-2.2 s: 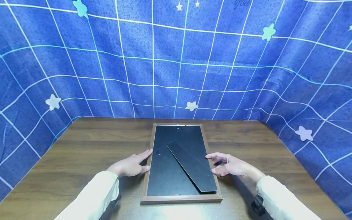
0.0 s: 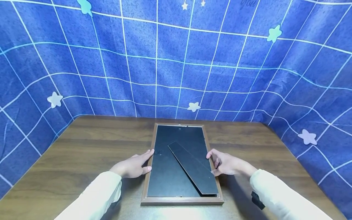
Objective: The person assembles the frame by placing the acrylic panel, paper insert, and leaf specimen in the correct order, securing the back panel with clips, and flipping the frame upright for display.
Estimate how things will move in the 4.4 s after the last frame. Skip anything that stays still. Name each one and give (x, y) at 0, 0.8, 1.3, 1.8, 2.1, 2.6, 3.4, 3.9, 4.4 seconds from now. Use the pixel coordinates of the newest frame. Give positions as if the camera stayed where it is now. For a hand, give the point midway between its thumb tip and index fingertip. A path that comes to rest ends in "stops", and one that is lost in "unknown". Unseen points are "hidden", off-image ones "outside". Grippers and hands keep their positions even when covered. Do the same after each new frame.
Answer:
right hand: (206, 167) (204, 167) (206, 168) (204, 161) (192, 171) (185, 183) (182, 187) stops

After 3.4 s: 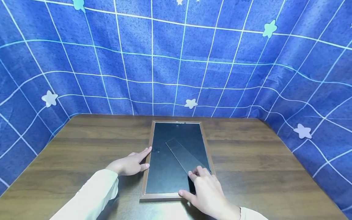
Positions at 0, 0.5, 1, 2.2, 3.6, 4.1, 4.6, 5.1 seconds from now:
right hand: (179, 183) (180, 183) (182, 183) (171, 161) (151, 159) (154, 157) (156, 153) (156, 153)

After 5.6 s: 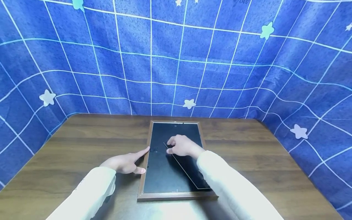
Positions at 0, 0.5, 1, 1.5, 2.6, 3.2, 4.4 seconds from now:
right hand: (164, 148) (184, 135) (181, 128) (180, 127) (186, 127) (198, 133) (196, 135)

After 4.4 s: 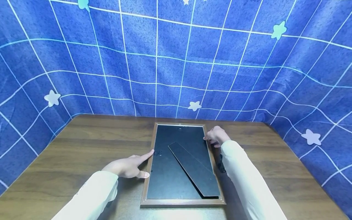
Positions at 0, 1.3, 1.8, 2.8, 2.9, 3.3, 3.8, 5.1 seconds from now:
right hand: (202, 138) (179, 138) (163, 138) (158, 136) stops

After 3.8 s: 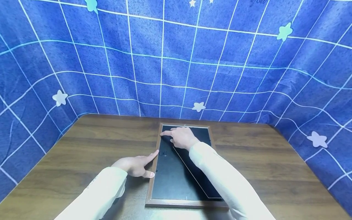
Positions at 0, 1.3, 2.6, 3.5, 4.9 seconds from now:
wooden picture frame with black back and stand: (186, 161) (186, 161) (186, 161) (187, 161) (188, 152)
right hand: (162, 137) (162, 138) (207, 152) (209, 158) (214, 150)

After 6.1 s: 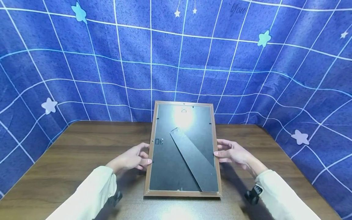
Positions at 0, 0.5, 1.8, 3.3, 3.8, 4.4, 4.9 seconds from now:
wooden picture frame with black back and stand: (183, 147) (182, 136) (184, 122) (184, 123) (185, 123) (190, 126) (189, 124)
left hand: (147, 155) (146, 145) (147, 128) (147, 130) (147, 130) (151, 133) (152, 131)
right hand: (212, 147) (210, 137) (213, 124) (207, 149) (209, 145) (209, 140) (208, 141)

